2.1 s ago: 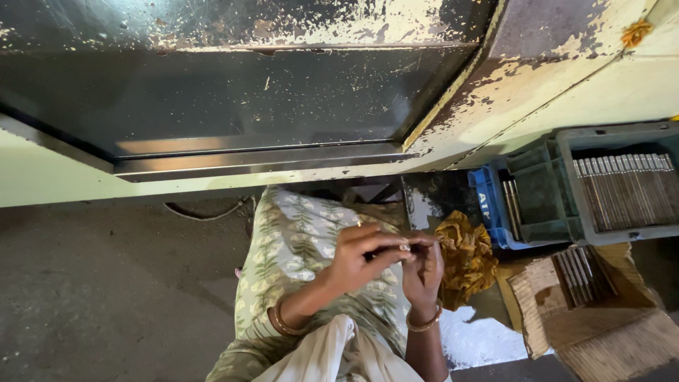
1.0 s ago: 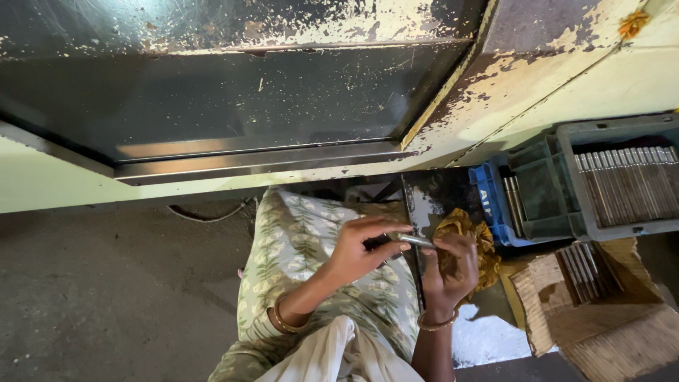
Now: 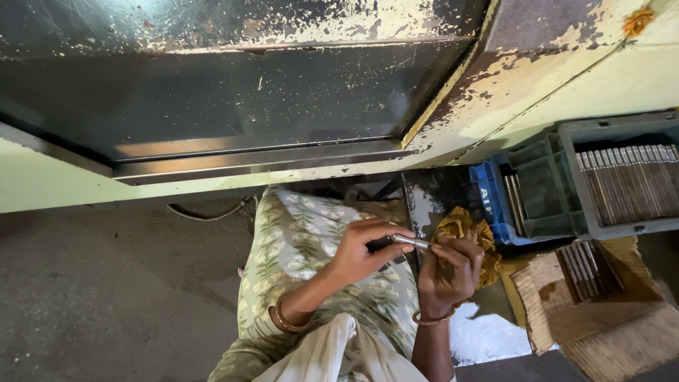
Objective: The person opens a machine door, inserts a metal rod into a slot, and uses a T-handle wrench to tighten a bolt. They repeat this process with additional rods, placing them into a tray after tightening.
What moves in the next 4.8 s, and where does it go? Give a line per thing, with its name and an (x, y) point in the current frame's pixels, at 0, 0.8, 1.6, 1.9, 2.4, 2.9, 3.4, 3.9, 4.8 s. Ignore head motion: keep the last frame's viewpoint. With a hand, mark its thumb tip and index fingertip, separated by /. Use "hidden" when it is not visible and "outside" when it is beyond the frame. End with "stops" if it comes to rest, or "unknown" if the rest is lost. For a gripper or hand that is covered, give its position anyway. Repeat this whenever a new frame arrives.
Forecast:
left hand: (407, 251)/(411, 234) (406, 255)/(411, 237) (407, 259)/(413, 243) (409, 261)/(414, 244) (410, 263)/(415, 244) (405, 262)/(410, 242) (409, 263)/(415, 243) stops

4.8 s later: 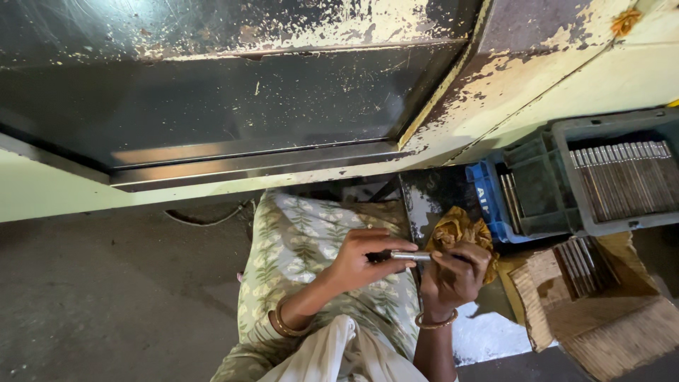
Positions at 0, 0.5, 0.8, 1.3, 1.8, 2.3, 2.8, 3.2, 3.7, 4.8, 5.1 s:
steel rod with machined tip: (425, 257) (427, 257) (429, 257) (429, 256) (440, 244) outside outside (667, 190) (663, 192) hidden hidden
small metal snap gauge: (381, 257) (381, 257) (380, 256) (380, 257) (381, 255) (380, 258) (369, 252) (364, 247) (367, 252) (331, 255) (323, 246)
left hand: (409, 266)/(414, 244) (409, 267)/(413, 245) (407, 265)/(411, 243) (406, 264)/(410, 244) (402, 256)/(406, 241) (401, 250)/(404, 243) (387, 241)/(390, 234) (384, 236)/(384, 230) (382, 240)/(383, 236) (337, 240)/(340, 239) (331, 232)/(336, 229)
right hand: (430, 249)/(439, 256) (432, 248)/(439, 260) (437, 249)/(444, 259) (438, 250)/(444, 262) (444, 243)/(450, 241) outside outside (666, 194)/(678, 189) (672, 191)/(670, 185) (660, 183)/(665, 161) (649, 182)/(660, 155)

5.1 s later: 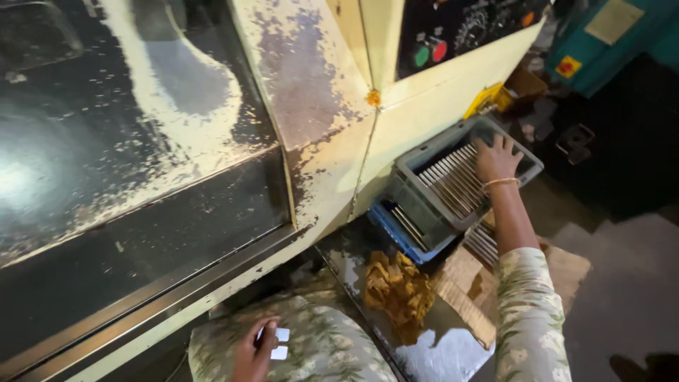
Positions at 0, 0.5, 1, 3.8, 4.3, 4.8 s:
small metal snap gauge: (274, 342) (360, 282) (369, 260) hidden hidden hidden
dark sliding machine door: (127, 159) (127, 159) (127, 159) hidden hidden outside
dark steel rod: hidden hidden hidden (340, 287) (261, 299) (204, 271)
left hand: (275, 323)/(279, 318) (359, 280)/(353, 261) (377, 264)/(373, 240) unknown
right hand: (482, 156)/(476, 137) (506, 235)/(514, 228) (474, 262)/(485, 246) (340, 286)/(340, 266) (270, 318)/(246, 287) (197, 283)/(175, 276)

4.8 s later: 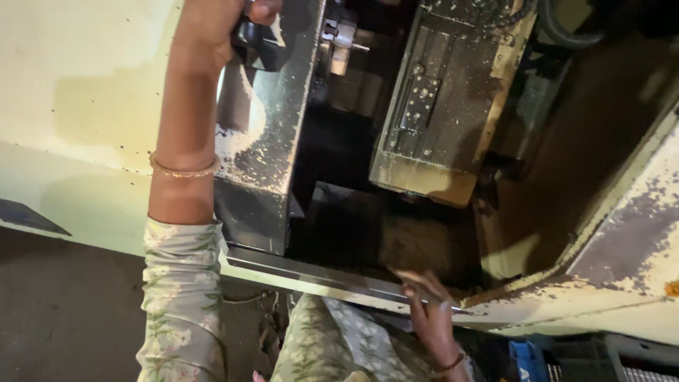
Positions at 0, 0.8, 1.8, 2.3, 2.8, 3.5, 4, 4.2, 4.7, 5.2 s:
dark sliding machine door: (260, 117) (278, 98) (283, 93) stops
dark steel rod: (422, 286) hidden hidden hidden (383, 58) (377, 62) (380, 57) (380, 57) (375, 50) (368, 50)
steel rod with machined tip: (359, 48) (359, 48) (386, 57) (395, 63) (403, 71) (393, 71) (402, 74) (399, 73) (368, 67) (367, 67)
right hand: (407, 287)/(401, 271) (382, 73)/(380, 71) (394, 51)/(377, 44) (411, 54)/(398, 56) (422, 60)/(411, 58) (403, 52)/(396, 53) (408, 65)/(400, 61) (403, 65)/(398, 65) (366, 58)/(368, 56) (367, 66)/(376, 50)

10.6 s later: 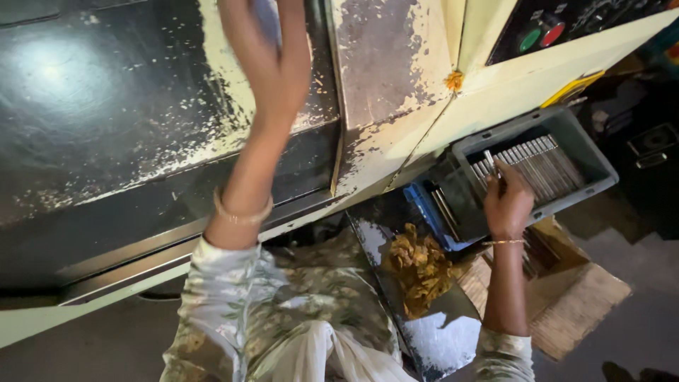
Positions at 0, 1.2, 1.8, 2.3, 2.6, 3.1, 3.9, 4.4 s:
small metal snap gauge: hidden (382, 225) (302, 235) (296, 237) (298, 244) (305, 244) (298, 238) (299, 242)
dark sliding machine door: (170, 122) (141, 143) stops
steel rod with machined tip: (495, 173) (493, 161) (383, 215) (313, 251) (314, 252) (317, 251) (328, 228) (309, 251)
left hand: (288, 1)/outside (383, 218)/(390, 209) (290, 222)/(302, 225) (281, 215)/(289, 224) (289, 221)/(294, 235) (294, 224)/(298, 234) (283, 218)/(293, 229) (287, 219)/(295, 231)
right hand: (491, 178)/(496, 161) (491, 168)/(495, 152) (382, 215)/(379, 206) (313, 249)/(304, 243) (317, 249)/(307, 245) (319, 248)/(313, 246) (317, 237)/(324, 227) (309, 253)/(303, 245)

